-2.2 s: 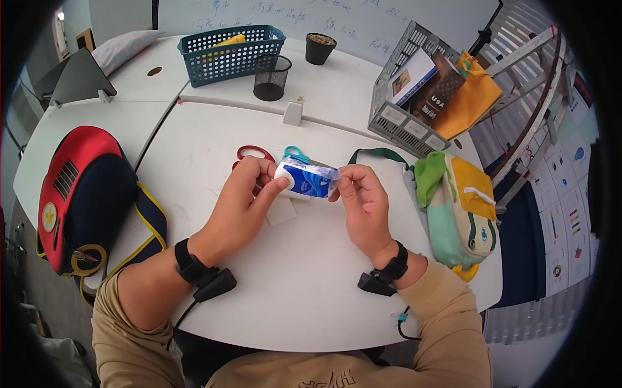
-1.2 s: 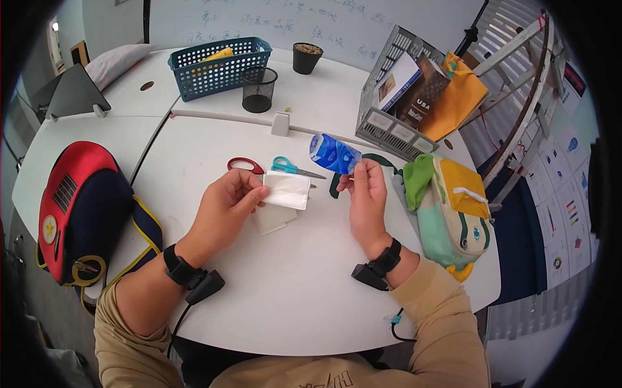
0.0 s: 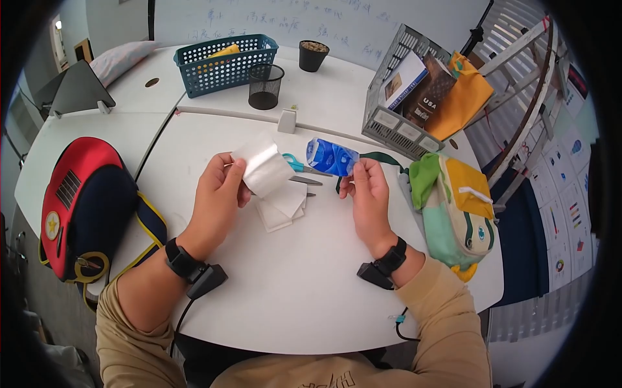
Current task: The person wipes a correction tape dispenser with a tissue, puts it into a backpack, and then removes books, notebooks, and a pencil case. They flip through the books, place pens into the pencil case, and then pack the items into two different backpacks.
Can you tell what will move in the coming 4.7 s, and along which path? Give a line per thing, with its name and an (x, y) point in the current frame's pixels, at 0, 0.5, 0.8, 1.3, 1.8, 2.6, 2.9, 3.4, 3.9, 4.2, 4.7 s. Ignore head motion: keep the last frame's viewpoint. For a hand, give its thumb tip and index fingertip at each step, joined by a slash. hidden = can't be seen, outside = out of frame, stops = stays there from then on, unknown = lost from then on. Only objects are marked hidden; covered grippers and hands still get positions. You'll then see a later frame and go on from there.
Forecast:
blue tissue packet wrapper: (331, 157) (330, 158) (330, 159) (330, 159) (330, 158) (343, 148) (357, 132) (328, 109) stops
stack of folded white tissues: (264, 165) (256, 162) (249, 162) stops
single folded white tissue: (287, 198) (287, 198) (287, 198) (271, 171) (278, 180) stops
white notebooks with blue spines: (404, 80) (404, 80) (404, 80) (404, 80) (404, 80) (404, 80) (404, 80) (404, 80) (404, 80) (404, 80) (411, 65)
left hand: (242, 161)/(246, 165) (241, 161)/(243, 155) (251, 177)/(236, 142) (257, 178)/(259, 170) (281, 228)/(269, 208) (235, 176)/(216, 147) (236, 176)/(223, 149) (239, 178)/(227, 152) stops
right hand: (358, 165)/(350, 168) (357, 165)/(349, 168) (356, 167)/(350, 169) (357, 166)/(350, 169) (358, 165)/(351, 168) (368, 158)/(358, 160) (355, 160)/(348, 146) (356, 160)/(365, 152) (336, 134)/(334, 130) (386, 98)/(400, 100) (411, 76)/(415, 84)

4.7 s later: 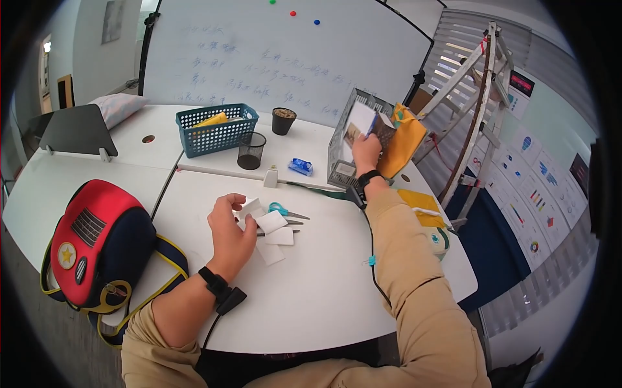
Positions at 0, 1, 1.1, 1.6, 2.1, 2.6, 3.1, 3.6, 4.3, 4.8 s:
white notebooks with blue spines: (361, 124) (271, 163) (263, 165) (313, 194) (319, 234) stops
thick brown USA book: (384, 130) (384, 130) (384, 130) (384, 130) (384, 130) (380, 130) (267, 139) (222, 205) (229, 172) (229, 172)
orange zip document pouch: (403, 142) (403, 142) (403, 142) (403, 142) (403, 142) (403, 142) (403, 142) (403, 142) (403, 133) (395, 107)
left hand: (250, 219)/(243, 200) (246, 203)/(234, 188) (233, 197)/(225, 186) (225, 199)/(230, 191) (238, 203)/(233, 192) (241, 206)/(236, 194) (278, 249)/(277, 247) (279, 252)/(273, 256) (280, 245)/(274, 250) (279, 241)/(273, 244)
right hand: (361, 133)/(365, 138) (306, 146)/(294, 147) (296, 151)/(284, 155) (341, 196)/(333, 197) (364, 171)/(375, 166) (382, 130)/(393, 136) (298, 132)/(287, 135) (269, 196)/(268, 202) (413, 133)/(414, 141) (423, 87)/(421, 94)

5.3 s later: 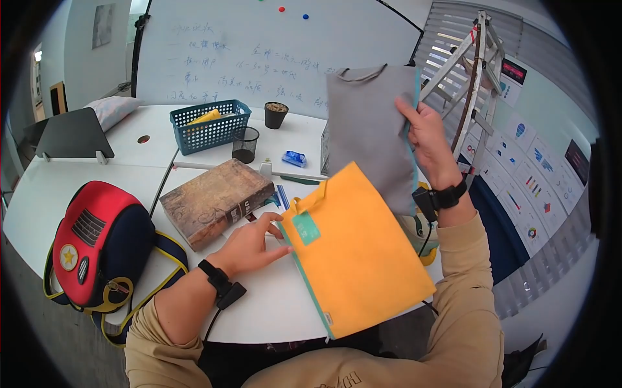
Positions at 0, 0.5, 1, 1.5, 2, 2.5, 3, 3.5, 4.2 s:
orange zip document pouch: (355, 250) (323, 252) stops
grey zip document pouch: (372, 131) (331, 94) (236, 210) stops
green, cream and yellow backpack: (420, 233) (420, 233) (420, 233) (420, 233) (420, 233) (417, 219) (415, 221) (411, 218) (403, 218)
left hand: (288, 251)/(280, 223) (291, 255)/(295, 237) (285, 231)/(284, 217) (292, 228)/(313, 278) (298, 235)/(320, 267) (297, 236)/(317, 267) (297, 238)/(315, 268) stops
right hand: (398, 100)/(394, 103) (412, 77)/(398, 82) (339, 195)/(332, 197) (424, 204)/(432, 206) (431, 223)/(433, 225) (434, 217)/(433, 215) (439, 210)/(442, 214) (431, 204)/(433, 206) (392, 192)/(397, 189)

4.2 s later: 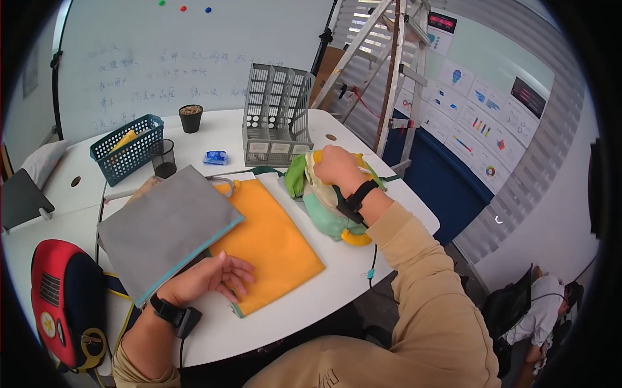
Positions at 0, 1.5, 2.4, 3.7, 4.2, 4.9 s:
yellow and black pens: hidden hidden (332, 159) (273, 192) stops
right hand: (320, 167)/(325, 163) (335, 166)/(334, 159) (341, 167)/(344, 164) (368, 197)/(371, 181) (368, 194)/(365, 184) (376, 189)/(375, 187)

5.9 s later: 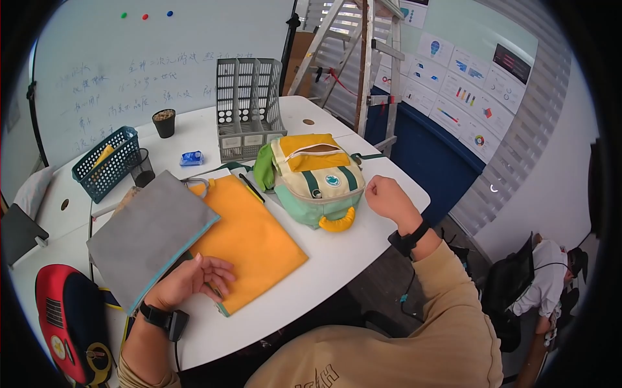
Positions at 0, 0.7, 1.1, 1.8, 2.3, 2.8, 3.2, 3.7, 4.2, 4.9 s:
green, cream and yellow backpack: (314, 178) (308, 183) (306, 181) (296, 178) (293, 186) (291, 185) (290, 186) (292, 185) (288, 188) (296, 186)
left hand: (199, 250)/(231, 271) (200, 253)/(231, 271) (201, 254)/(231, 271) (207, 259)/(229, 273) stops
right hand: (370, 191)/(371, 191) (325, 211)/(328, 215) (283, 208)/(291, 205) (258, 197)/(264, 190) (271, 198)/(263, 193) (273, 194)/(270, 192) (264, 192)/(265, 187) (263, 173)/(266, 170) (270, 180)/(267, 164) (319, 140)/(320, 139)

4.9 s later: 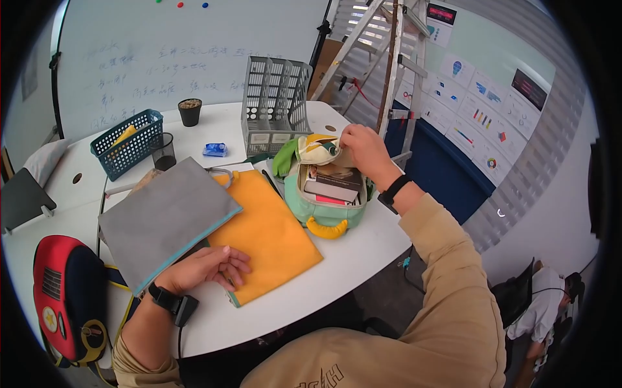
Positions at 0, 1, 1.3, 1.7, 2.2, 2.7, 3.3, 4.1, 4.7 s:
green, cream and yellow backpack: (327, 184) (310, 191) (310, 191) (310, 191) (310, 191) (310, 191) (321, 187) (328, 188) (328, 188)
thick book with yellow spine: (333, 181) (320, 176) (337, 171) (340, 180) (225, 141) (220, 158) stops
red book: (332, 201) (332, 201) (332, 201) (332, 201) (332, 201) (332, 201) (332, 201) (337, 205) (351, 196)
right hand: (347, 145)/(347, 144) (307, 180)/(346, 160) (325, 170)/(347, 156) (370, 160)/(359, 159) (229, 159)/(246, 132) (287, 180)/(292, 180) (346, 209)/(342, 191) (338, 220)/(343, 185) (366, 180)/(358, 181)

